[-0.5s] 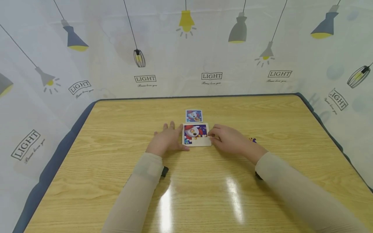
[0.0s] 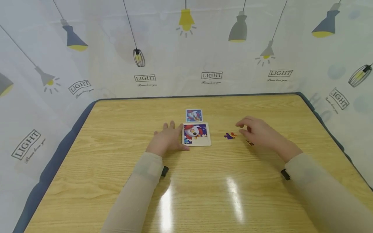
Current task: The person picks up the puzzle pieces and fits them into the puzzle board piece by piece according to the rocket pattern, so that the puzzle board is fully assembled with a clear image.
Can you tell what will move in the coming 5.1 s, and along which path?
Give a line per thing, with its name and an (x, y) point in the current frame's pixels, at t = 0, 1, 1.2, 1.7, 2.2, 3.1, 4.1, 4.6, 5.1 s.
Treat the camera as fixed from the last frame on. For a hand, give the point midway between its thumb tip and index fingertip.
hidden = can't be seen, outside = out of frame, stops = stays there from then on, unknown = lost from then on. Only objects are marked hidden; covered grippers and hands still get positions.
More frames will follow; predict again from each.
blue, red and orange puzzle piece: (230, 136) (230, 136) (230, 136) (230, 136) (218, 137) (197, 139) stops
right hand: (235, 129) (238, 135) (232, 135) (230, 137) (219, 138) (199, 140) (197, 139) (197, 139) (199, 141)

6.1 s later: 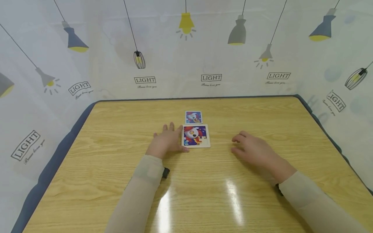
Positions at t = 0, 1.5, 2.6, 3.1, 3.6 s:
dark blue and yellow puzzle piece: hidden (240, 141) (204, 140) (203, 141) hidden
right hand: (230, 145) (234, 141) (202, 141) (202, 142) unknown

